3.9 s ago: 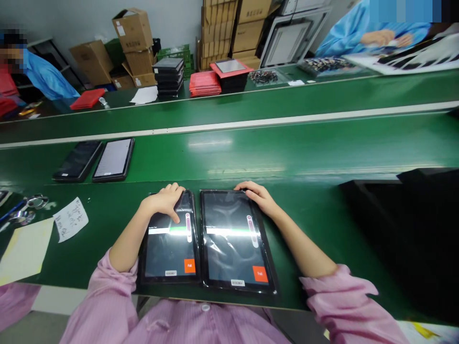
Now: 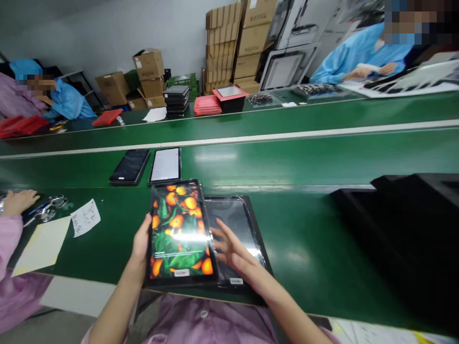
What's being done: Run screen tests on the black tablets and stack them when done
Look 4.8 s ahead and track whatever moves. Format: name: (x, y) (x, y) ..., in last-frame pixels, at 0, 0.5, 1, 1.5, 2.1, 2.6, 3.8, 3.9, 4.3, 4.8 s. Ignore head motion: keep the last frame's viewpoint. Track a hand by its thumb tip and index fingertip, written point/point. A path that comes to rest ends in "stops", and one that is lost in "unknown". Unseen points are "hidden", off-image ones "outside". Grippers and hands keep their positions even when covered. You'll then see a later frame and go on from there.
black tablet with white label: (179, 231) (225, 231) (242, 207) (236, 172) (256, 148) stops
black tablet with white label: (237, 234) (228, 238) (242, 214) (237, 182) (255, 154) stops
black tablet with protective film: (131, 165) (131, 165) (131, 165) (131, 165) (131, 165) (157, 159) (169, 200) (169, 215) (171, 216) (173, 226)
black tablet with protective film: (166, 164) (166, 164) (166, 164) (166, 164) (166, 164) (195, 158) (233, 228) (236, 235) stops
left hand: (154, 216)/(163, 212) (203, 229)/(201, 220) (223, 214)/(220, 207) (212, 184)/(219, 182) (158, 178)/(158, 176) (138, 177)/(145, 174) (156, 239)/(153, 251) (147, 259)/(154, 275) (168, 201)/(167, 192) (195, 208)/(197, 201)

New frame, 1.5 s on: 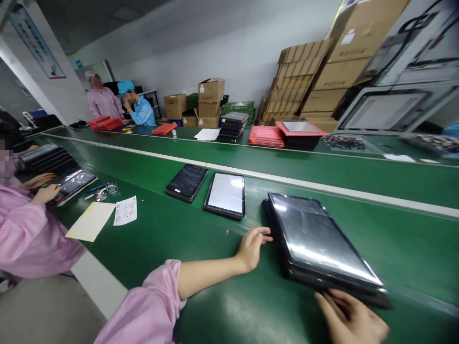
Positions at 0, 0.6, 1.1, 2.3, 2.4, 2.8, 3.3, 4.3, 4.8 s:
black tablet with white label: (318, 237) (372, 220) stops
black tablet with white label: (316, 250) (371, 230) stops
black tablet with protective film: (187, 181) (187, 181) (200, 180) (203, 228) (198, 244) (202, 250) (201, 261) stops
black tablet with protective film: (226, 194) (226, 194) (250, 193) (286, 306) (287, 318) (286, 313) stops
left hand: (262, 230)/(271, 230) (198, 198)/(198, 195) (178, 189)/(186, 188) (180, 264)/(174, 277) (166, 283)/(167, 307) (205, 229)/(205, 217) (232, 249)/(235, 241) (205, 229)/(210, 219) (195, 207)/(199, 205)

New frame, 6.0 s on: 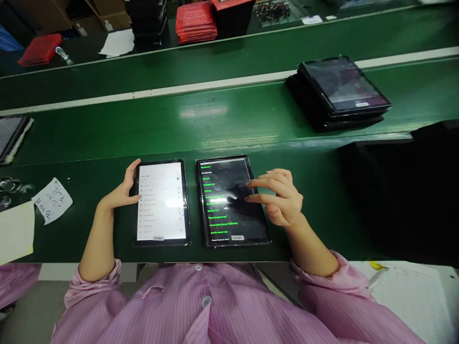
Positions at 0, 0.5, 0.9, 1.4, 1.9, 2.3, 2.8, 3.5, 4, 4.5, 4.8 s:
left hand: (147, 197)/(140, 160) (143, 198)/(133, 162) (148, 194)/(128, 159) (144, 211)/(137, 168) (146, 198)/(134, 163) (147, 196)/(133, 163) (186, 184)/(186, 154) (176, 190)/(183, 174) (173, 154)/(172, 153) (183, 146)/(180, 163) (182, 151)/(182, 160)
right hand: (269, 209)/(246, 203) (231, 212)/(219, 210) (231, 210)/(219, 208) (259, 203)/(236, 199) (234, 201)/(221, 197) (241, 191)/(228, 187) (252, 156)/(235, 157) (260, 156)/(238, 162) (258, 155)/(237, 157) (260, 151)/(247, 148) (252, 151)/(244, 160)

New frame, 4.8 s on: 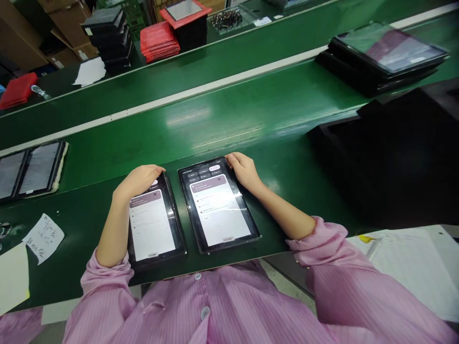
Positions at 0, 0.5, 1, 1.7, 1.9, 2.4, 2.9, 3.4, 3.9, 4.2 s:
left hand: (161, 166)/(166, 173) (173, 179)/(181, 170) (155, 178)/(158, 161) (158, 199)/(162, 164) (154, 174)/(158, 162) (157, 207)/(159, 170) (159, 211)/(162, 172) (159, 204)/(170, 192) (161, 204)/(170, 186) (161, 203)/(169, 187)
right hand: (227, 153)/(224, 162) (244, 147)/(221, 153) (230, 162)/(215, 166) (221, 193)/(215, 152) (220, 172)/(218, 148) (220, 186)/(223, 156) (228, 190)/(231, 165) (232, 185)/(234, 178) (233, 184)/(231, 171) (232, 184)/(231, 172)

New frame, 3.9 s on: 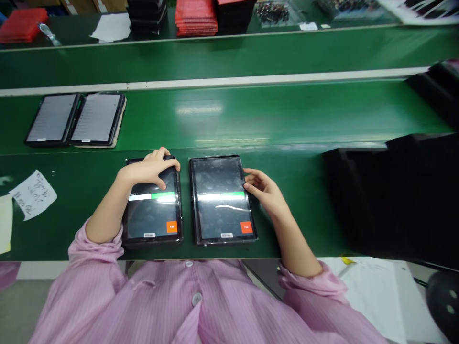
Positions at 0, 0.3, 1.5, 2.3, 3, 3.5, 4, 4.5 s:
left hand: (165, 187)/(177, 172) (165, 186)/(176, 172) (165, 188)/(176, 172) (163, 188)/(176, 173) (162, 182)/(165, 158) (128, 218)/(114, 197) (129, 226)/(116, 196) (133, 226)/(120, 194)
right hand: (242, 184)/(243, 171) (242, 183)/(242, 172) (242, 183)/(243, 172) (242, 184)/(242, 172) (241, 184)/(242, 171) (242, 183)/(242, 170) (247, 182)/(248, 170) (214, 254)/(207, 232)

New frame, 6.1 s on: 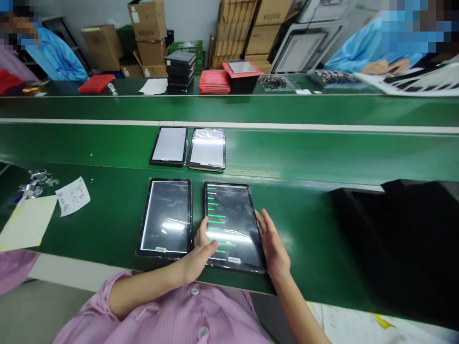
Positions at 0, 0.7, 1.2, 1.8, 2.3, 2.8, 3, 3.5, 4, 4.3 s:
black tablet with protective film: (168, 217) (168, 217) (137, 195) (160, 141) stops
black tablet with protective film: (232, 226) (165, 218) (137, 186) (160, 133) stops
black tablet with lit screen: (170, 144) (170, 144) (170, 144) (170, 144) (209, 139) (209, 146) (200, 176) (185, 211) stops
black tablet with wrinkled film: (208, 148) (208, 148) (208, 148) (208, 148) (249, 142) (262, 201) (260, 221) (255, 222) stops
right hand: (271, 234)/(262, 213) (192, 223)/(195, 204) (173, 196)/(164, 193) (249, 167)/(243, 165) (249, 162)/(250, 166) (266, 238)/(275, 257) (273, 283)/(270, 293) (234, 238)/(229, 224) (271, 251)/(261, 237) (242, 241)/(238, 226)

